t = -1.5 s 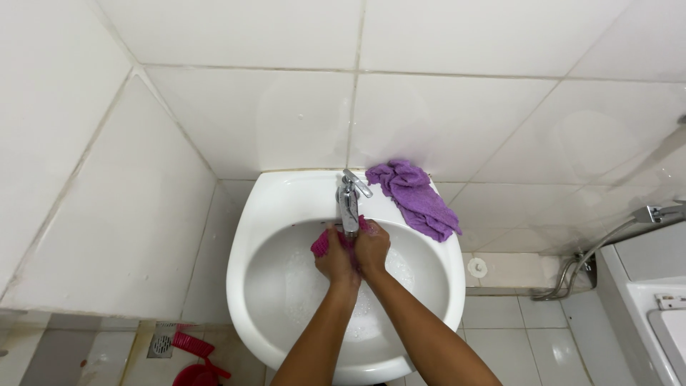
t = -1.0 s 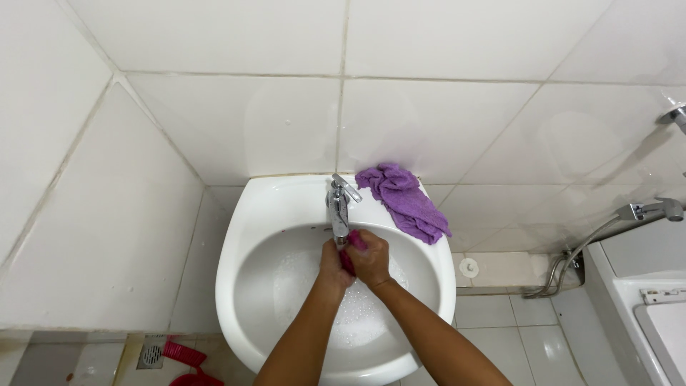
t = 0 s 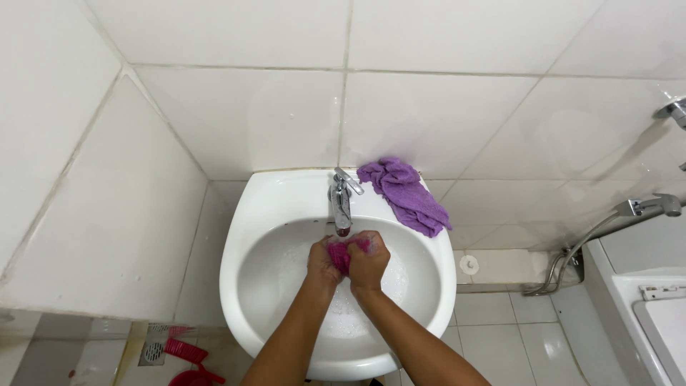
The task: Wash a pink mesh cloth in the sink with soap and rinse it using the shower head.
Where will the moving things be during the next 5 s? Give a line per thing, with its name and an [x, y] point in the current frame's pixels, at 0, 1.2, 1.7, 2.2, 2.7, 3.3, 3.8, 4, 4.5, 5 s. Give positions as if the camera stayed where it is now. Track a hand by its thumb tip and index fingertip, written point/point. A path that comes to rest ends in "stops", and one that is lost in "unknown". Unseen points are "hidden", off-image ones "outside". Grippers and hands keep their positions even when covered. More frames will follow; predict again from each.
pink mesh cloth: [343, 254] [342, 239] [345, 238] [333, 244] [350, 239] [316, 243] [342, 243] [334, 246] stops
purple towel: [406, 195] [361, 258] [294, 270] stops
left hand: [327, 234]/[334, 233] [317, 223]/[327, 228] [333, 227]/[331, 223] [311, 231]/[317, 231] [331, 221]/[345, 218] [298, 228]/[303, 232] [324, 221]/[333, 222] [314, 226]/[324, 223] [314, 233]/[318, 227] [317, 226]/[330, 220]
right hand: [349, 244]/[353, 239] [369, 257]/[369, 236] [355, 219]/[346, 225] [349, 224]/[345, 221] [358, 227]/[360, 222] [336, 215]/[330, 218] [352, 235]/[351, 231] [347, 227]/[345, 224] [338, 226]/[344, 220] [336, 227]/[346, 221]

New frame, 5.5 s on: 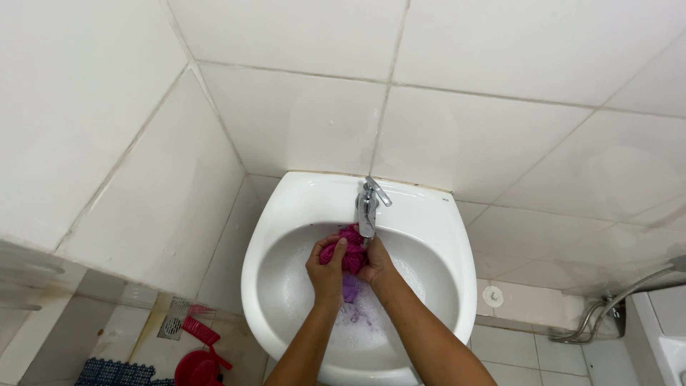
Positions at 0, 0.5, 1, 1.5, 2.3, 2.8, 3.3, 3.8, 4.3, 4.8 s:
pink mesh cloth: [346, 250] [378, 258] [335, 253] [343, 279] [294, 242] [302, 226] [308, 229] [324, 236] [330, 232] [342, 224]
chrome faucet lever: [378, 191] [378, 191] [378, 191] [378, 191] [378, 191] [378, 191] [378, 191] [378, 191] [381, 162] [358, 171]
left hand: [343, 240]/[341, 237] [347, 234]/[363, 234] [313, 238]/[318, 239] [358, 251]/[363, 256] [256, 213]/[272, 217] [266, 196]/[275, 199] [273, 198]/[280, 202] [293, 204]/[300, 206] [300, 200]/[306, 203] [314, 199]/[323, 204]
right hand: [361, 225]/[345, 230] [392, 244]/[401, 240] [354, 230]/[344, 230] [345, 272]/[348, 271] [346, 231]/[339, 235] [369, 176]/[366, 172] [379, 220]/[368, 221] [397, 162]/[385, 161] [385, 173]/[394, 185] [358, 198]/[349, 200]

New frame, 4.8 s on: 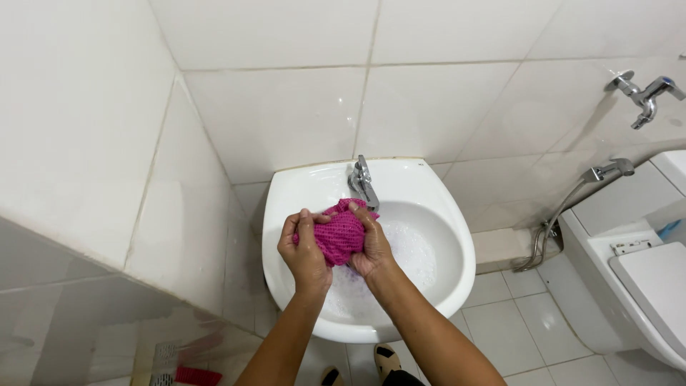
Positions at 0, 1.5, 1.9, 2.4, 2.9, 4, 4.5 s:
pink mesh cloth: [339, 233] [334, 190] [291, 189] [391, 210] [479, 252] [483, 275] [331, 353]
left hand: [307, 213]/[317, 217] [345, 182]/[339, 210] [260, 141]/[268, 161] [364, 188]/[372, 175] [408, 137]/[408, 132] [575, 181]/[576, 176] [337, 347]/[320, 295]
right hand: [350, 205]/[340, 208] [312, 255]/[320, 248] [354, 207]/[350, 190] [410, 174]/[402, 171] [616, 195]/[621, 186] [538, 193]/[531, 179] [325, 276]/[323, 276]

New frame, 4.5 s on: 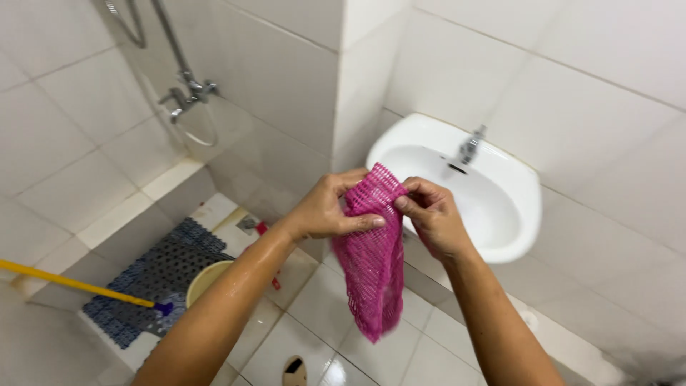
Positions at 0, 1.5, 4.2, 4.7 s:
pink mesh cloth: [372, 249] [83, 208] outside [85, 148]
left hand: [382, 236]/[389, 200] [54, 165]/[73, 179] outside [54, 92]/[42, 89]
right hand: [398, 199]/[397, 199] [197, 157]/[194, 160] outside outside

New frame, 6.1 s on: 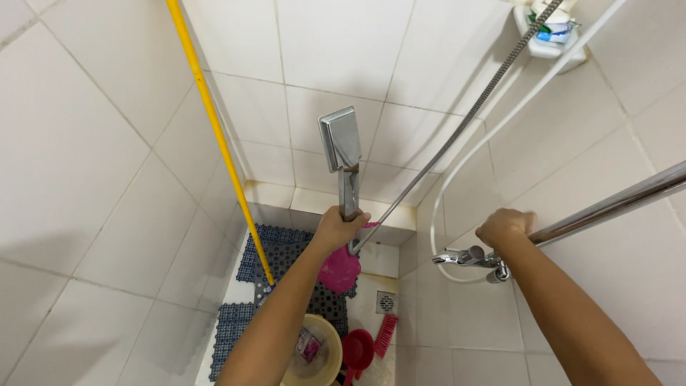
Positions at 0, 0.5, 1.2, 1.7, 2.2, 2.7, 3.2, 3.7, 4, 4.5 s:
pink mesh cloth: [340, 269] [345, 281] [335, 266] [355, 272] [351, 277] [346, 272] [353, 272] [353, 279] stops
chrome handheld shower head: [342, 147] [347, 159] [354, 172] [353, 199] [354, 197] [346, 196] [337, 198] stops
left hand: [369, 217]/[361, 225] [374, 236]/[363, 229] [366, 233]/[365, 209] [374, 225]/[373, 221] [371, 224]/[370, 221] [367, 221]/[367, 218] [364, 222]/[364, 219] [371, 226]/[370, 223] stops
right hand: [482, 232]/[496, 239] [341, 200]/[352, 192] [353, 197]/[366, 187] [463, 234]/[476, 237] [484, 253]/[488, 243] [494, 250]/[496, 251] [495, 253]/[506, 243] [487, 248]/[493, 247] stops

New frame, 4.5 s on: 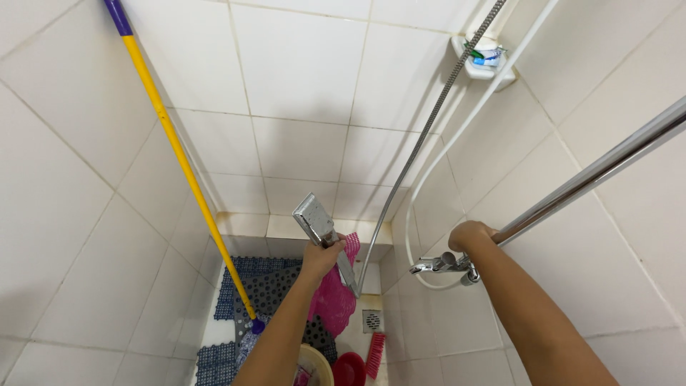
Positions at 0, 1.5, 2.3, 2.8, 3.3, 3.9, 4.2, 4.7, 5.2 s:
pink mesh cloth: [334, 296] [333, 297] [315, 293] [279, 273] [283, 268] [287, 277] [281, 270] [299, 267] [286, 265]
chrome handheld shower head: [315, 220] [318, 221] [341, 250] [355, 248] [333, 242] [353, 258] [339, 246] [332, 242] [344, 257]
left hand: [343, 243]/[343, 240] [345, 244]/[345, 241] [309, 259]/[305, 258] [280, 237]/[280, 234] [279, 244]/[287, 233] [271, 235]/[284, 224] [280, 230]/[290, 221] [285, 237]/[289, 230] [277, 228]/[279, 218]
right hand: [461, 244]/[466, 248] [444, 239]/[443, 237] [349, 266]/[353, 250] [352, 266]/[362, 259] [327, 262]/[343, 251] [361, 276]/[371, 262] [338, 266]/[354, 252] [327, 264]/[345, 249] [345, 277]/[360, 263]

